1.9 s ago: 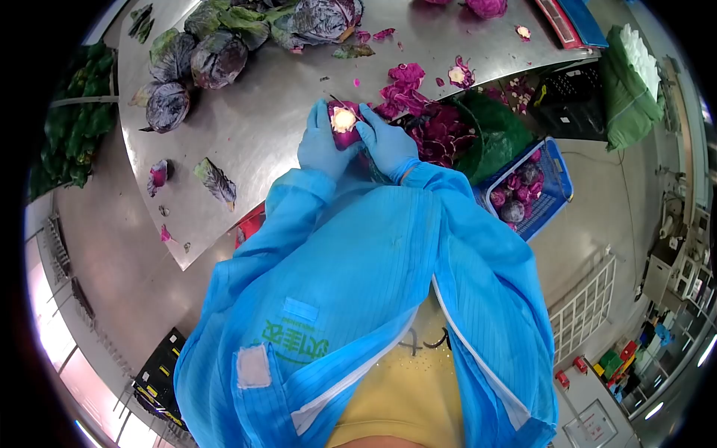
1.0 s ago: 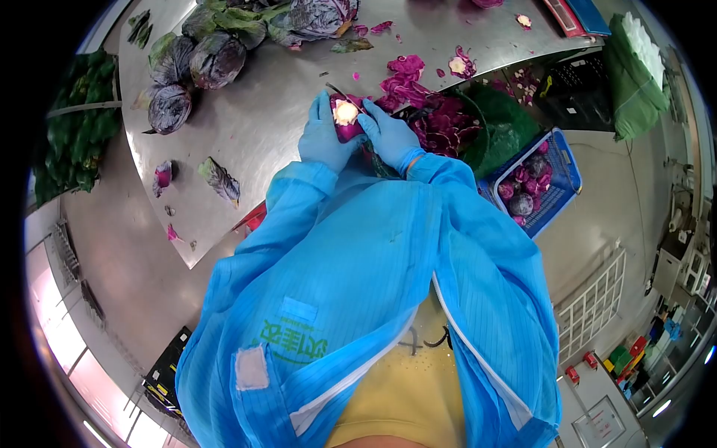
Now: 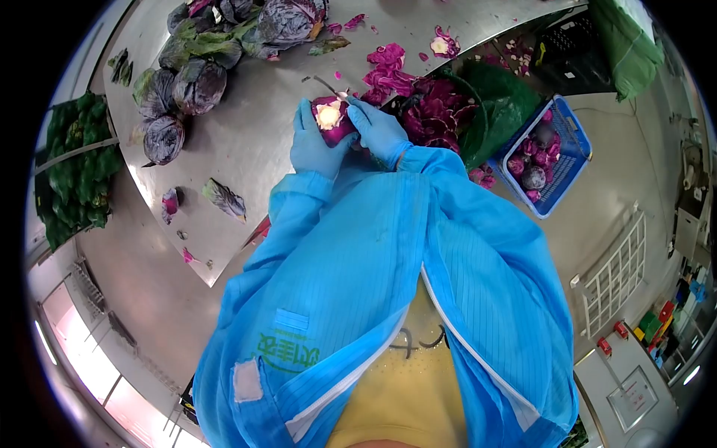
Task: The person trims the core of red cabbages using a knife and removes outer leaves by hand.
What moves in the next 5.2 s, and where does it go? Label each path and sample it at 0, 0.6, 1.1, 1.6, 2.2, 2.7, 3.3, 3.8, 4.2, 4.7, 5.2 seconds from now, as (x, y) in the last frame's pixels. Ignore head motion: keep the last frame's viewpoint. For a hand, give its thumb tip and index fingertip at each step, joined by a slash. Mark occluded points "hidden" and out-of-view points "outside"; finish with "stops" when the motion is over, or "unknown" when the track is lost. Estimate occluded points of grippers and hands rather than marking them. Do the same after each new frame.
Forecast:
curved knife: (333, 91) (342, 106) (347, 103) (345, 102) (343, 101) (351, 102) (333, 116) (339, 111) (346, 92) (356, 99) (356, 80)
right hand: (351, 108)/(351, 101) (351, 120)/(352, 102) (352, 116)/(353, 98) (365, 101)/(364, 98) (325, 111)/(341, 94) (359, 130)/(367, 102) (351, 126)/(351, 111) (349, 118)/(352, 107) (355, 110)/(355, 106) (335, 113)/(351, 102) (348, 104)/(353, 114)

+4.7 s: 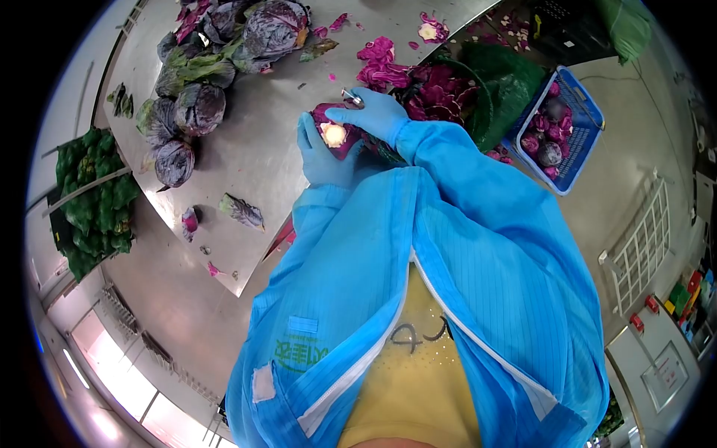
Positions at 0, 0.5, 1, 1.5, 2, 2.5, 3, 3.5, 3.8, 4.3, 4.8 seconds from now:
peeled red cabbage: (335, 130) (338, 129) (332, 130) (328, 129) (319, 125) (349, 132) (371, 140) (361, 130) (347, 122) (357, 122) (362, 124)
curved knife: (351, 97) (349, 79) (384, 79) (394, 86) (410, 96) (387, 80) (381, 90) (420, 74) (452, 74) (415, 112) (400, 99)
torn purple cabbage leaf: hidden hidden (357, 108) (362, 111) (381, 125) hidden hidden hidden hidden hidden hidden
left hand: (361, 143)/(303, 115) (360, 146)/(309, 109) (357, 146)/(303, 116) (356, 142)/(297, 116) (344, 133)/(289, 118) (372, 159)/(315, 112) (384, 166)/(346, 112) (383, 159)/(329, 107) (374, 146)/(315, 106) (375, 144)/(328, 103) (382, 146)/(337, 101)
right hand: (331, 115)/(348, 101) (345, 104)/(352, 112) (362, 111)/(361, 106) (364, 112)/(368, 104) (386, 126)/(393, 119) (381, 98)/(382, 101) (388, 120)/(389, 120) (405, 105)/(396, 102) (417, 106)/(417, 98) (388, 130)/(391, 98) (388, 135)/(392, 104)

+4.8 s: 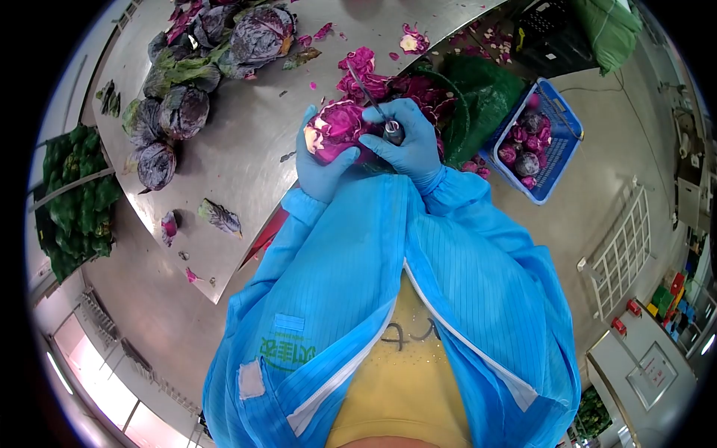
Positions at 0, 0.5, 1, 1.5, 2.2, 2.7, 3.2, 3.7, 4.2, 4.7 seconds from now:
curved knife: (376, 108) (400, 112) (432, 106) (384, 115) (357, 123) (361, 137) (376, 102) (397, 94) (384, 98) (406, 101)
right hand: (363, 143)/(368, 113) (372, 141)/(378, 120) (402, 117)/(409, 106) (371, 141)/(379, 117) (367, 144)/(368, 123) (377, 142)/(376, 130) (359, 152)/(375, 112) (380, 126)/(378, 109) (370, 138)/(374, 120) (391, 112)/(396, 107)

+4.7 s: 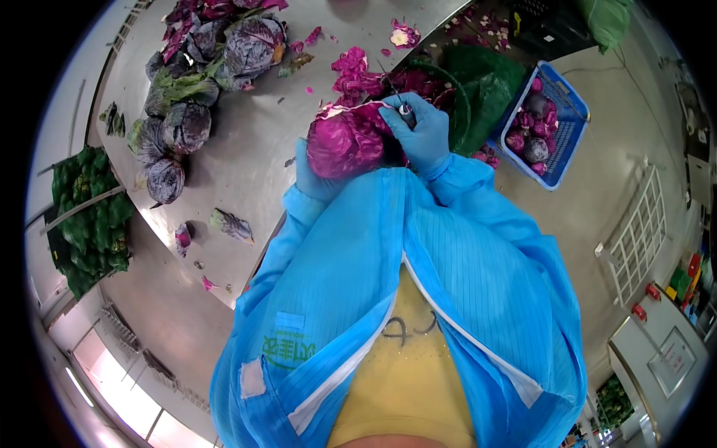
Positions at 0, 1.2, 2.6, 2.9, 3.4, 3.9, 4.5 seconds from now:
peeled red cabbage: (343, 142) (340, 135) (353, 144) (339, 150) (338, 145) (329, 145) (326, 146)
curved knife: (398, 96) (374, 90) (375, 138) (429, 105) (355, 104) (365, 101) (378, 120)
left hand: (292, 136)/(336, 114) (303, 124)/(317, 102) (360, 164)/(341, 107) (338, 178)/(324, 120) (368, 172)/(329, 114) (355, 169)/(316, 116) (350, 171)/(307, 115)
right hand: (383, 108)/(389, 103) (364, 134)/(363, 105) (390, 146)/(410, 136) (441, 119)/(451, 120) (353, 166)/(360, 108) (353, 163)/(370, 128) (352, 156)/(368, 130)

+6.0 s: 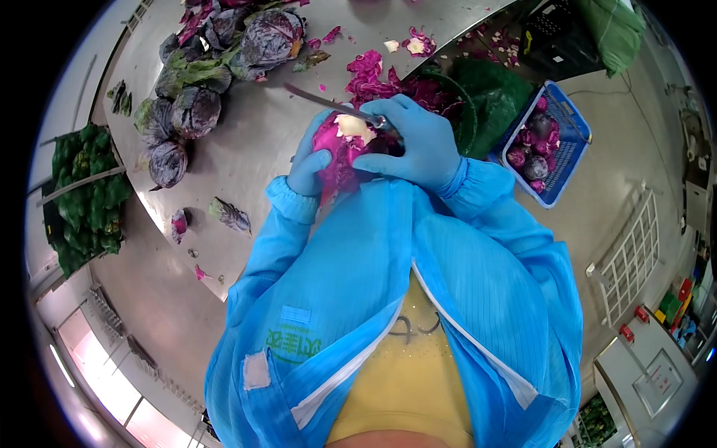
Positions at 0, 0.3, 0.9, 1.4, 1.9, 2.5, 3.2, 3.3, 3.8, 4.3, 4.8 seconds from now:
peeled red cabbage: (345, 146) (345, 149) (350, 145) (355, 150) (357, 150) (366, 136) (365, 130) (364, 130) (358, 132) (365, 132) (358, 125)
curved knife: (345, 110) (353, 120) (391, 72) (354, 114) (390, 102) (406, 74) (394, 83) (394, 111) (454, 69) (406, 115) (418, 83)
left hand: (327, 153)/(346, 109) (334, 153)/(341, 111) (322, 122)/(347, 110) (385, 150)/(388, 122) (377, 141)/(380, 121) (356, 126)/(361, 101) (385, 156)/(355, 96) (384, 157)/(354, 97) (380, 149)/(340, 98) (382, 155)/(352, 101) (385, 145)/(339, 94)
right hand: (358, 162)/(368, 113) (362, 149)/(364, 118) (382, 113)/(382, 87) (369, 125)/(364, 106) (374, 124)/(374, 105) (387, 113)/(399, 100) (383, 124)/(399, 112) (383, 127)/(397, 112) (434, 92)/(439, 97) (391, 123)/(400, 117) (399, 109)/(412, 101)

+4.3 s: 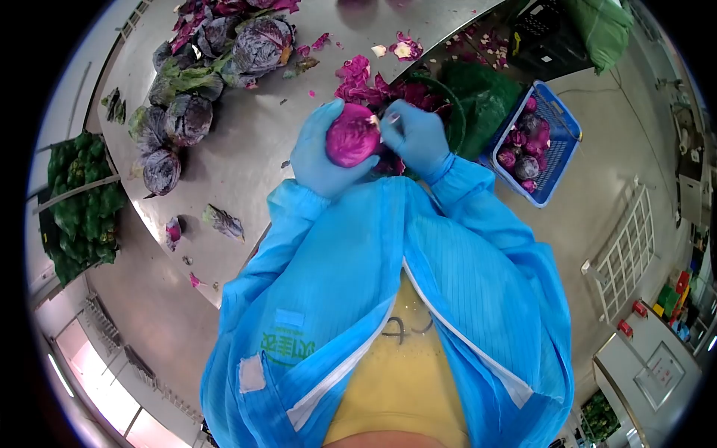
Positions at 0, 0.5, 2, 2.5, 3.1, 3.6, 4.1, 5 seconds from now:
peeled red cabbage: (353, 136) (345, 128) (336, 123) (335, 126) (330, 122) (335, 126) (351, 137) (329, 139)
curved knife: (393, 118) (403, 85) (391, 113) (374, 94) (355, 107) (386, 123) (375, 76) (380, 139)
left hand: (370, 157)/(339, 105) (373, 148)/(326, 99) (339, 122)/(320, 116) (354, 132)/(316, 117) (361, 128)/(307, 111) (357, 128)/(313, 115) (328, 113)/(344, 110) (314, 130)/(317, 107)
right hand: (379, 126)/(387, 119) (385, 112)/(398, 103) (360, 137)/(379, 97) (363, 134)/(375, 113) (370, 125)/(373, 115) (371, 129)/(376, 121) (372, 117)/(365, 87) (352, 147)/(358, 112)

